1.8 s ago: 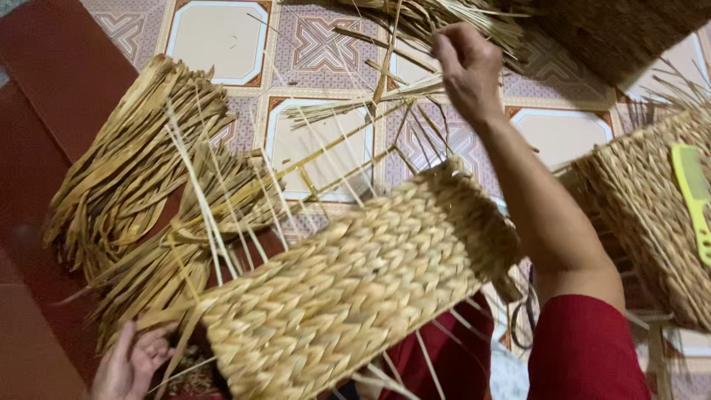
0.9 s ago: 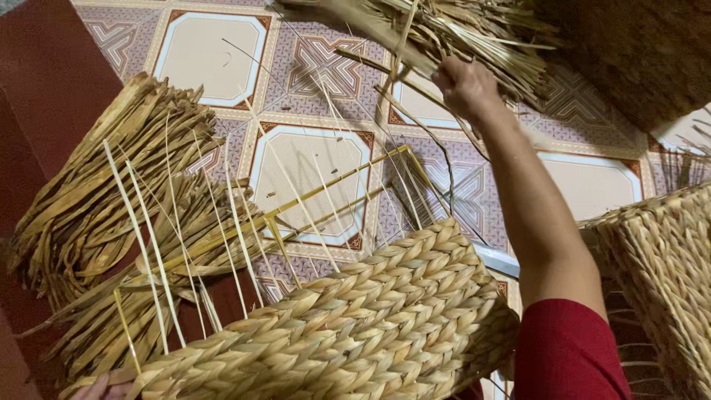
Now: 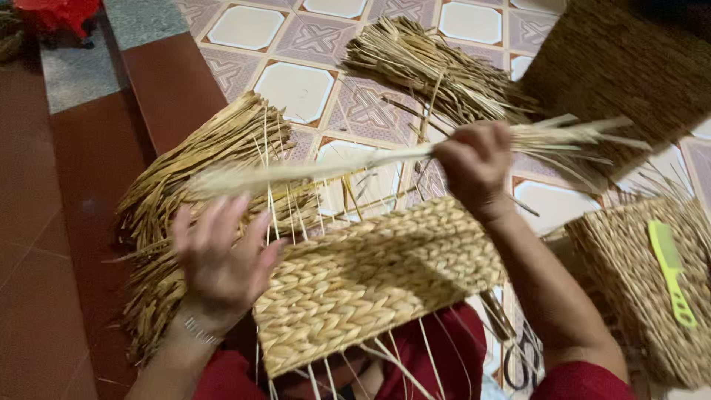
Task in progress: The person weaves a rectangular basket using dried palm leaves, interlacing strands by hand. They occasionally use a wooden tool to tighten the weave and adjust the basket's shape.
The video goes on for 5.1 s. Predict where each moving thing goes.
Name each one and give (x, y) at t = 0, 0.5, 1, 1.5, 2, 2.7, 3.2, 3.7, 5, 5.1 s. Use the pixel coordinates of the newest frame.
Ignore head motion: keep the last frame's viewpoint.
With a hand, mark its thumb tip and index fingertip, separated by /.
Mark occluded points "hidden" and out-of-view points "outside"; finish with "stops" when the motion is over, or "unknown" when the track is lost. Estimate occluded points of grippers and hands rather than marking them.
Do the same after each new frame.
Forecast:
rectangular woven basket on a wire frame: (372, 280) (372, 280) (372, 280) (372, 280) (372, 280) (372, 280) (372, 280) (379, 245) (378, 235) (377, 235)
tied bundle of thin pale strips: (417, 152) (294, 208) (298, 219) (227, 200) (228, 172) (220, 190) stops
single thin pale strip: hidden hidden (468, 170) (552, 168) (491, 184) (167, 229) (199, 268) (277, 291) (275, 260) (276, 260)
left hand: (278, 238)/(254, 217) (279, 231)/(279, 220) (294, 232)/(295, 224) (223, 215)/(222, 212) (249, 182)/(252, 170) (181, 237)/(192, 232) (208, 263)/(213, 253) (272, 245)/(270, 239) (267, 228)/(269, 227) (267, 228)/(267, 230)
right hand: (432, 147)/(440, 151) (438, 188)/(440, 184) (494, 191)/(487, 185) (590, 182)/(583, 186) (540, 169)/(534, 174) (305, 205)/(301, 199) (260, 231)/(255, 229) (272, 217)/(271, 218) (278, 207)/(279, 202) (278, 207)/(277, 201)

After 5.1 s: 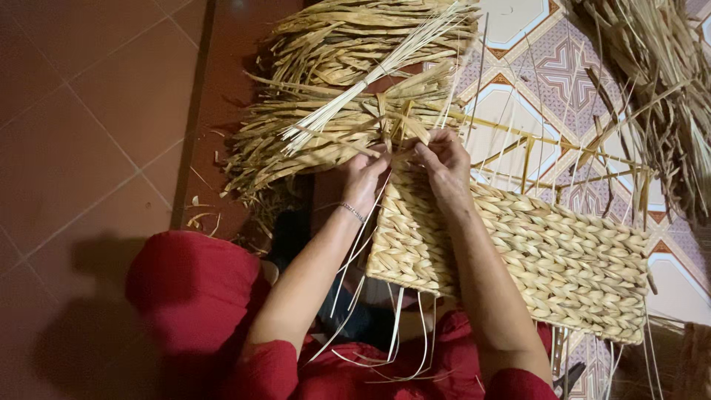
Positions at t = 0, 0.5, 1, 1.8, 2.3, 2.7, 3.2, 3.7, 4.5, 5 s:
rectangular woven basket on a wire frame: (511, 247) (514, 250) (515, 255) (517, 257) (519, 256) (516, 249) (513, 254) (512, 256) (519, 258) (521, 259)
single thin pale strip: (381, 191) (376, 202) (377, 202) (373, 214) stops
long dried tan leaf strand: hidden hidden hidden hidden hidden hidden (321, 167) (326, 182) (339, 175) (349, 175)
left hand: (388, 154)/(386, 155) (389, 157)/(398, 156) (399, 150)/(403, 158) (393, 157)/(394, 164) (392, 157)/(393, 160) (358, 175)/(365, 160) (323, 164)/(321, 156) (325, 201)/(316, 189) (333, 181)/(334, 174) (341, 180)/(343, 181)
right hand: (421, 147)/(424, 141) (392, 150)/(392, 130) (414, 146)/(427, 138) (435, 147)/(436, 148) (471, 139)/(474, 141) (420, 159)/(423, 153) (420, 163)/(421, 156) (419, 160)/(421, 155) (423, 164)/(418, 154) (418, 170)/(420, 158)

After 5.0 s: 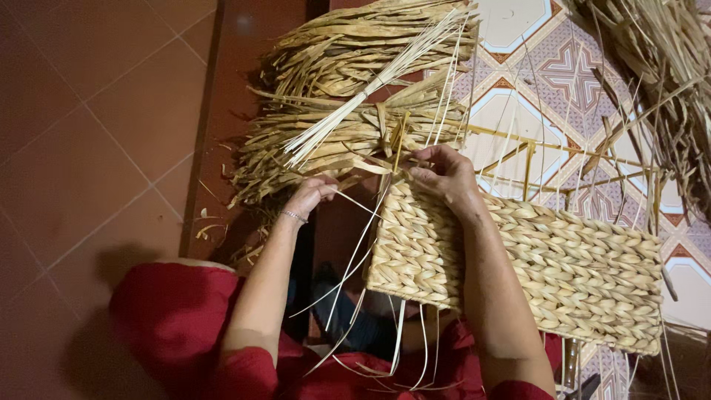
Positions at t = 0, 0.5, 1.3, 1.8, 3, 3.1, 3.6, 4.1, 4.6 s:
long dried tan leaf strand: (349, 179) (424, 165) (515, 203) (531, 209) (535, 211) (538, 211) (538, 214) (541, 214) (538, 222)
left hand: (341, 184)/(344, 185) (359, 189)/(355, 175) (357, 168)/(363, 163) (368, 174)/(364, 155) (389, 171)/(372, 174) (385, 164)/(378, 161) (386, 138)/(395, 148) (388, 174)/(385, 159) (403, 170)/(400, 172)
right hand: (415, 171)/(418, 159) (479, 147)/(490, 142) (690, 216)/(699, 210) (439, 166)/(433, 154) (450, 178)/(446, 163) (454, 182)/(452, 164) (456, 186)/(446, 170) (441, 180)/(449, 164) (423, 193)/(422, 185)

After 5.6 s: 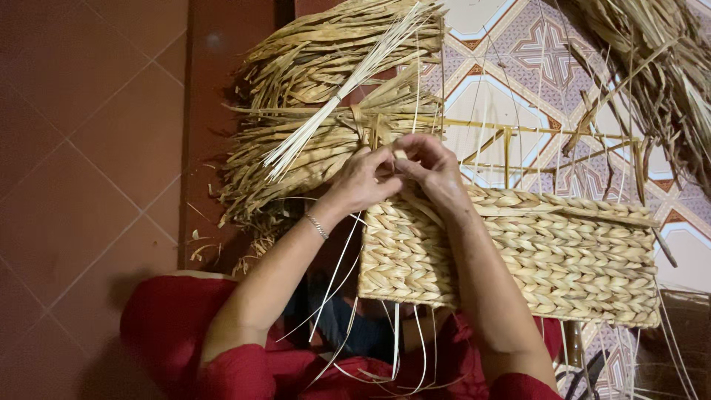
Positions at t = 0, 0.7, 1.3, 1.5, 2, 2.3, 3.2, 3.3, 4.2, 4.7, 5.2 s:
long dried tan leaf strand: (517, 208) (517, 208) (517, 208) (517, 208) (525, 209) (534, 204) (496, 181) (497, 181) (523, 152) (546, 153) (546, 153)
left hand: (392, 179)/(392, 168) (393, 169)/(394, 163) (385, 165)/(382, 165) (391, 162)/(390, 153) (391, 168)/(392, 175) (398, 173)/(405, 172) (403, 162)/(403, 166) (401, 172)/(400, 169) (399, 157)/(402, 145) (405, 179)/(415, 174) (411, 175)/(423, 174)
right hand: (397, 163)/(400, 148) (564, 128)/(641, 150) (404, 173)/(420, 181) (405, 177)/(422, 184) (428, 211)/(434, 193) (458, 186)/(454, 180) (464, 174)/(462, 180) (460, 179)/(458, 180) (447, 198)/(448, 197) (467, 191)/(448, 168) (456, 186)/(459, 184)

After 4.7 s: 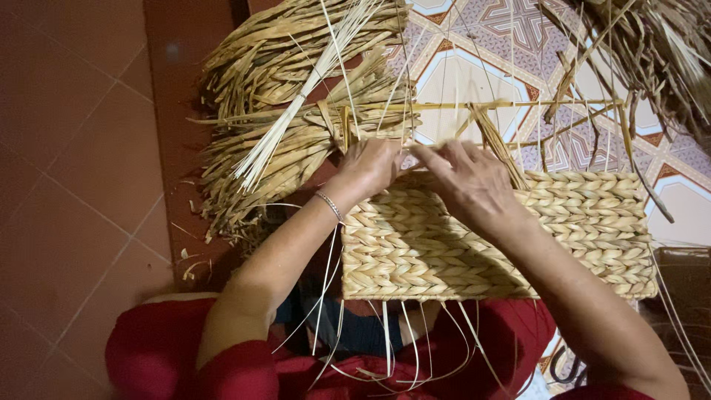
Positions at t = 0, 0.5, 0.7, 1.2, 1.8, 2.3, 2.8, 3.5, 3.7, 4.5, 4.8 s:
long dried tan leaf strand: (494, 144) (494, 144) (494, 144) hidden hidden hidden hidden (465, 186) (491, 185) (553, 204) (459, 187)
left hand: (384, 166)/(393, 160) (388, 161)/(400, 159) (381, 178)/(402, 161) (400, 173)/(398, 169) (397, 166)/(403, 161) (410, 175)/(409, 145) (396, 169)/(393, 165) (396, 160)/(391, 156) (403, 162)/(403, 132) (410, 163)/(403, 161) (407, 165)/(410, 165)
right hand: (445, 171)/(421, 150) (433, 168)/(437, 165) (443, 158)/(439, 154) (411, 127)/(414, 127) (419, 127)/(417, 127) (439, 165)/(441, 172) (411, 164)/(429, 171) (471, 196)/(490, 199) (544, 192)/(553, 193) (466, 190)/(470, 182) (464, 204)/(474, 188)

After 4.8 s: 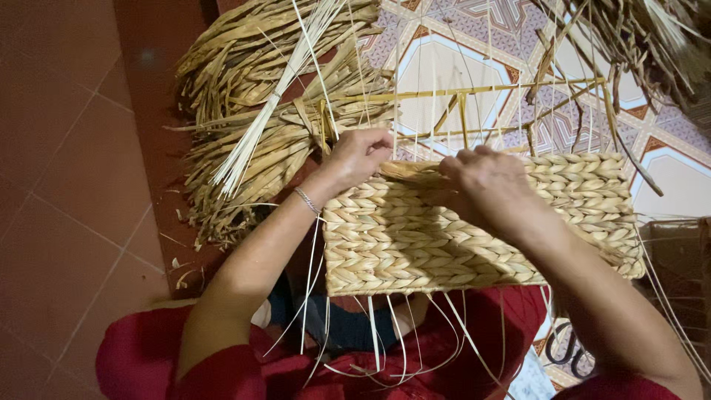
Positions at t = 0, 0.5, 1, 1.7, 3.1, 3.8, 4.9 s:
long dried tan leaf strand: (428, 173) hidden hidden (527, 194) (509, 191) (428, 179) (441, 173)
left hand: (388, 155)/(392, 154) (391, 174)/(400, 162) (391, 154)/(392, 156) (389, 152)/(398, 141) (405, 161)/(407, 156) (406, 147)/(407, 149) (258, 186)/(257, 183)
right hand: (446, 189)/(455, 173) (435, 124)/(429, 124) (441, 154)/(445, 149) (440, 179)/(447, 166) (432, 155)/(435, 154) (429, 168)/(450, 169) (436, 157)/(455, 157)

